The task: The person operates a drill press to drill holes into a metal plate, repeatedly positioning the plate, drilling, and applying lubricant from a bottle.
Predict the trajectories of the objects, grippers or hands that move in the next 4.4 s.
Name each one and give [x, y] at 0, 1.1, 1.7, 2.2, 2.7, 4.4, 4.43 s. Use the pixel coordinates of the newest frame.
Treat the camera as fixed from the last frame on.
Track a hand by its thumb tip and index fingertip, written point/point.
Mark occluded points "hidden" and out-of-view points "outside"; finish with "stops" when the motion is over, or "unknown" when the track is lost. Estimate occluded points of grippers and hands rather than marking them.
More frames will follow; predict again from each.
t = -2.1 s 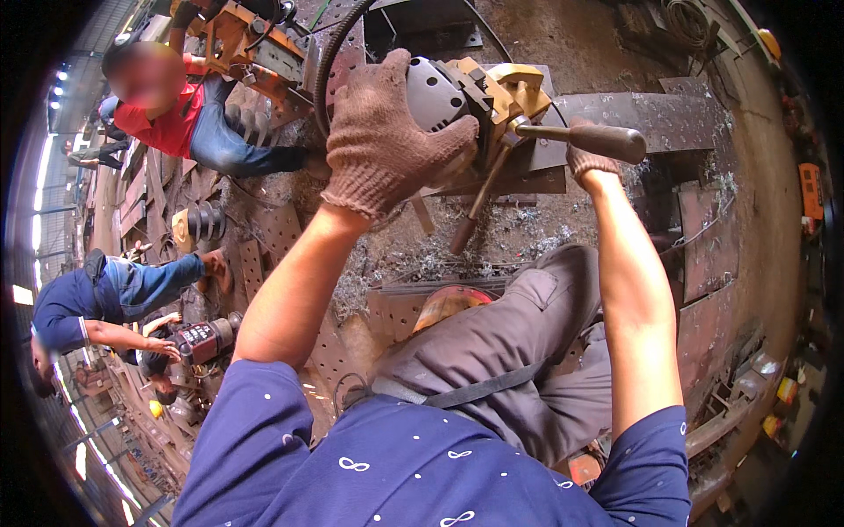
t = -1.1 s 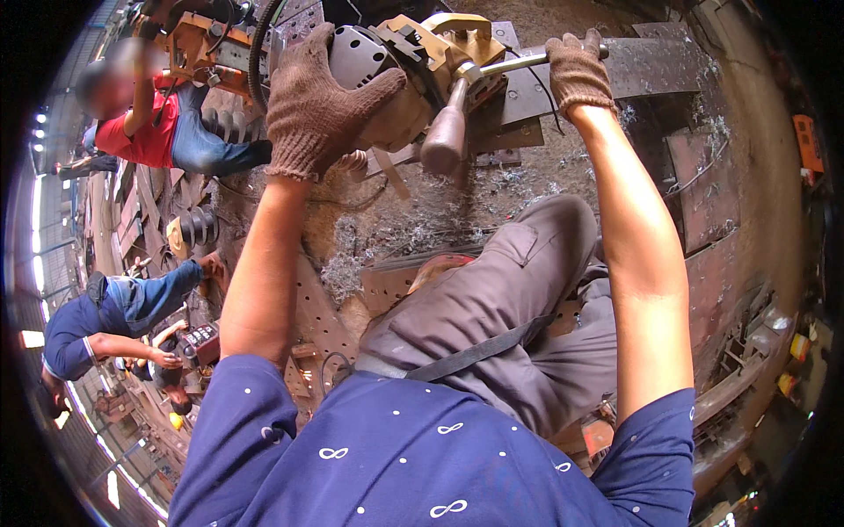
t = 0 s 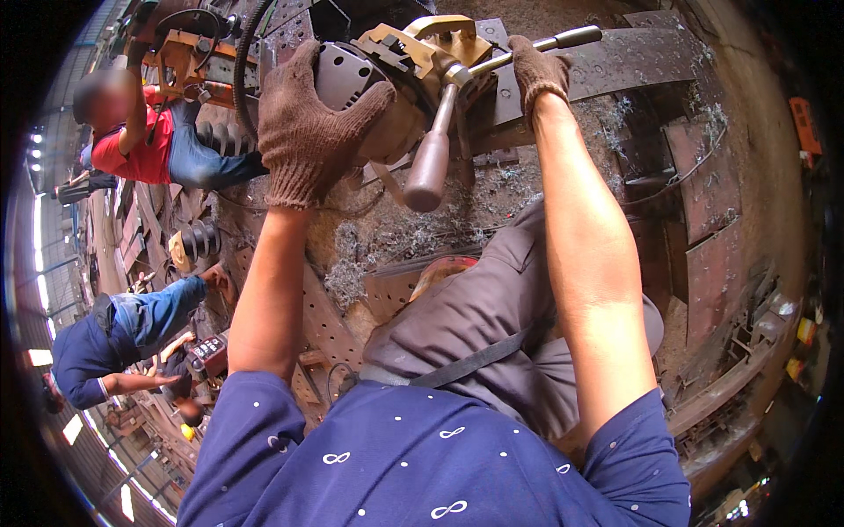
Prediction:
yellow magnetic drill press: [396, 82] [405, 61] [422, 63] [364, 75] [342, 117] [352, 114] [351, 113]
plastic lubricant bottle: [336, 165] [336, 165] [336, 165] [336, 165] [336, 165] [393, 235] [392, 234]
left hand: [383, 92]/[314, 42] [388, 92]/[324, 57] [391, 95]/[314, 45] [398, 88]/[329, 44] [294, 225]/[285, 212] [415, 228]/[407, 232] [415, 227]/[407, 231]
right hand: [510, 38]/[553, 52] [511, 41]/[473, 46] [519, 43]/[518, 49] [404, 177]/[411, 143] [380, 237]/[386, 189] [385, 218]/[393, 187] [383, 218]/[393, 185]

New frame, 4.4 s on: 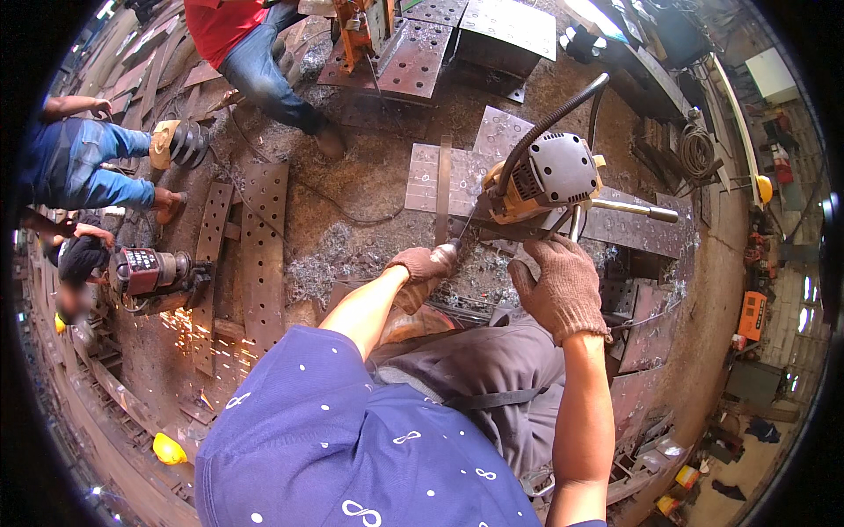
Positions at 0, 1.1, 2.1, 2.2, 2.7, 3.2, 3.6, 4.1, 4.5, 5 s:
plastic lubricant bottle: [433, 266] [418, 177] [417, 185] stops
thin flat metal strip: [443, 188] [443, 188] [443, 188] [443, 188] [467, 176] [451, 284] [401, 345] [331, 355] [370, 352] [360, 386]
left hand: [449, 270]/[429, 268] [432, 187]/[409, 167] [423, 258]/[410, 255] [427, 243]/[417, 242] [441, 239]/[435, 240] [383, 306]/[380, 301] [368, 336]/[363, 339] [343, 365]/[341, 366] [367, 365]/[367, 359] [364, 384]/[362, 380]

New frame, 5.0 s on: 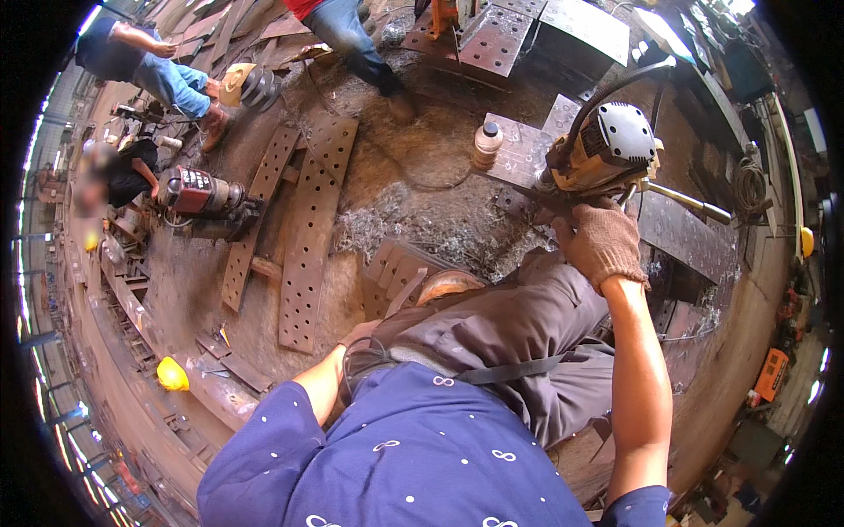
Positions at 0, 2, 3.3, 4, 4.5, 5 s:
yellow magnetic drill press: [604, 150] [605, 123] [614, 148] stops
thin flat metal strip: [405, 294] [350, 244] [411, 115] [588, 187] [562, 190] [576, 181]
left hand: [393, 336]/[391, 333] [338, 299]/[342, 308] [382, 181]/[396, 178] [471, 262]/[470, 268] [513, 255]/[512, 239] [503, 264]/[495, 253]
right hand: [560, 224]/[578, 219] [547, 242]/[569, 248] [686, 201]/[691, 187] [591, 206]/[624, 190] [587, 211]/[619, 189] [585, 210]/[608, 187]

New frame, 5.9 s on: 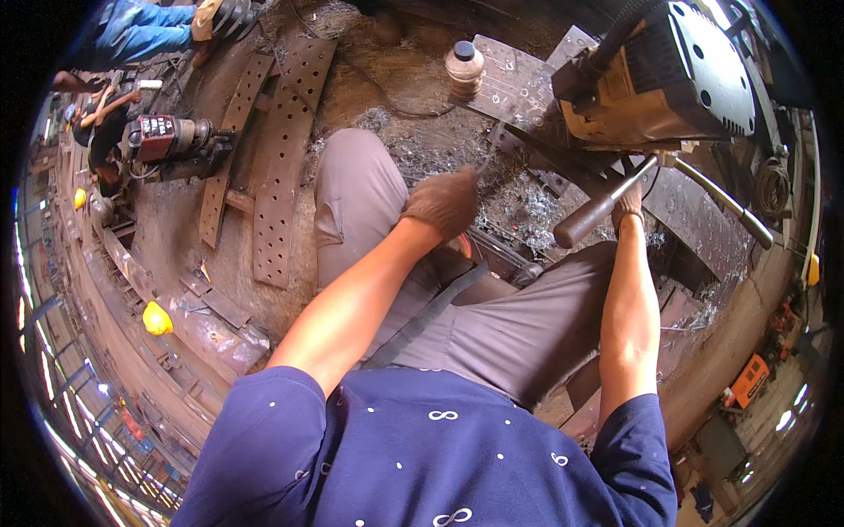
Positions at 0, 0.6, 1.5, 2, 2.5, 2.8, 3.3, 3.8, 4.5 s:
yellow magnetic drill press: [646, 90] [646, 90] [655, 116] [657, 103] [612, 38] [623, 58] [608, 53] [612, 65] [615, 63]
thin flat metal strip: [488, 158] [500, 121] hidden hidden hidden hidden hidden hidden hidden
left hand: [464, 200]/[460, 188] [458, 191]/[455, 186] [737, 79]/[706, 17] [707, 62]/[687, 11] outside outside outside outside outside
right hand: [596, 170]/[605, 156] [625, 175]/[629, 168] [693, 210]/[695, 210] [699, 185]/[700, 183] [647, 185]/[647, 186] [689, 163]/[688, 162] [565, 130]/[600, 129] [686, 172]/[685, 169] [694, 167]/[702, 163]

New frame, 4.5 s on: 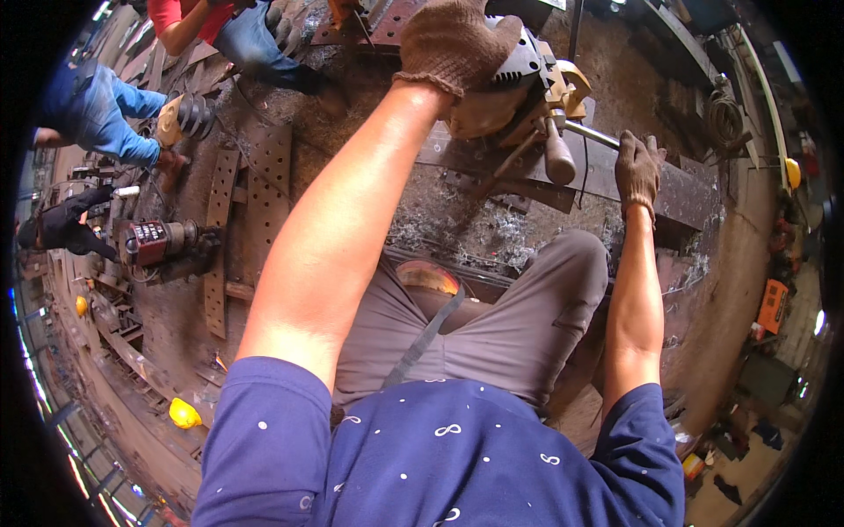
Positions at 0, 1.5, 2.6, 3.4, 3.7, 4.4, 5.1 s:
yellow magnetic drill press: [517, 82] [517, 81] [487, 87] stops
plastic lubricant bottle: [398, 137] [398, 137] [398, 137] [406, 177] [418, 208] [415, 198] [409, 225]
thin flat metal strip: hidden hidden [199, 114] [269, 190] [358, 173] [370, 153] [360, 131]
left hand: [517, 19]/outside [510, 19]/outside [259, 146]/[249, 131] [359, 225]/[321, 204] [455, 227]/[411, 194] [450, 218]/[423, 186] [442, 231]/[412, 196]
right hand: [621, 140]/[629, 132] [592, 111]/[572, 102] [446, 210]/[456, 194] [416, 164]/[417, 147] [395, 197]/[404, 166] [388, 175]/[402, 137] [378, 230]/[388, 185]

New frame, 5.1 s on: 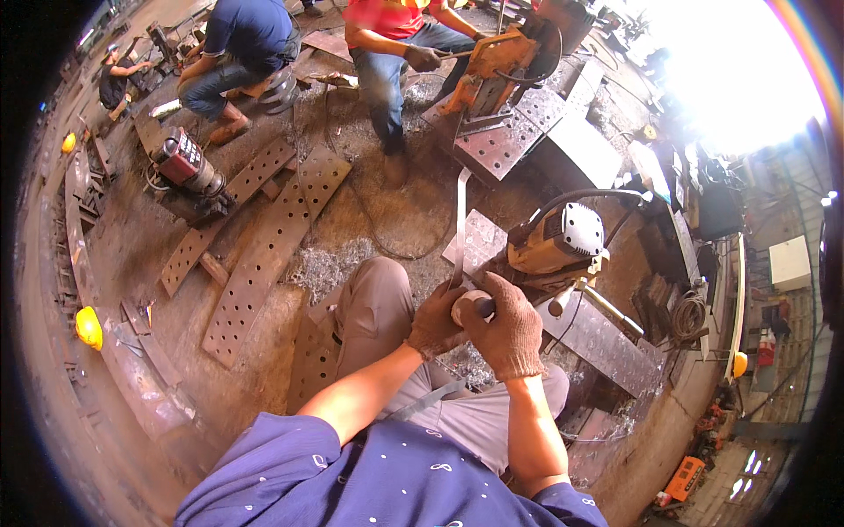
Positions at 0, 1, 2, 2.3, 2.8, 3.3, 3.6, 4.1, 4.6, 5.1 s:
plastic lubricant bottle: [472, 310] [453, 308] [438, 308] [459, 310] [489, 289] [469, 304] [471, 301] [472, 298] [475, 291] [478, 288]
thin flat metal strip: [462, 224] [627, 351] [502, 308] [547, 304] [515, 333] stops
left hand: [477, 325]/[471, 290] [446, 326]/[439, 313] [437, 313]/[430, 308] [442, 319]/[436, 305] [472, 305]/[463, 303] [472, 328]/[453, 322] [481, 328]/[461, 322] [486, 326]/[463, 321] [481, 323]/[464, 307] [479, 319]/[466, 297]
right hand: [470, 302]/[489, 278] [630, 348]/[624, 341] [507, 328]/[505, 326] [535, 315]/[540, 313] [601, 319]/[609, 308] [519, 303]/[520, 286] [521, 303]/[524, 303] stops

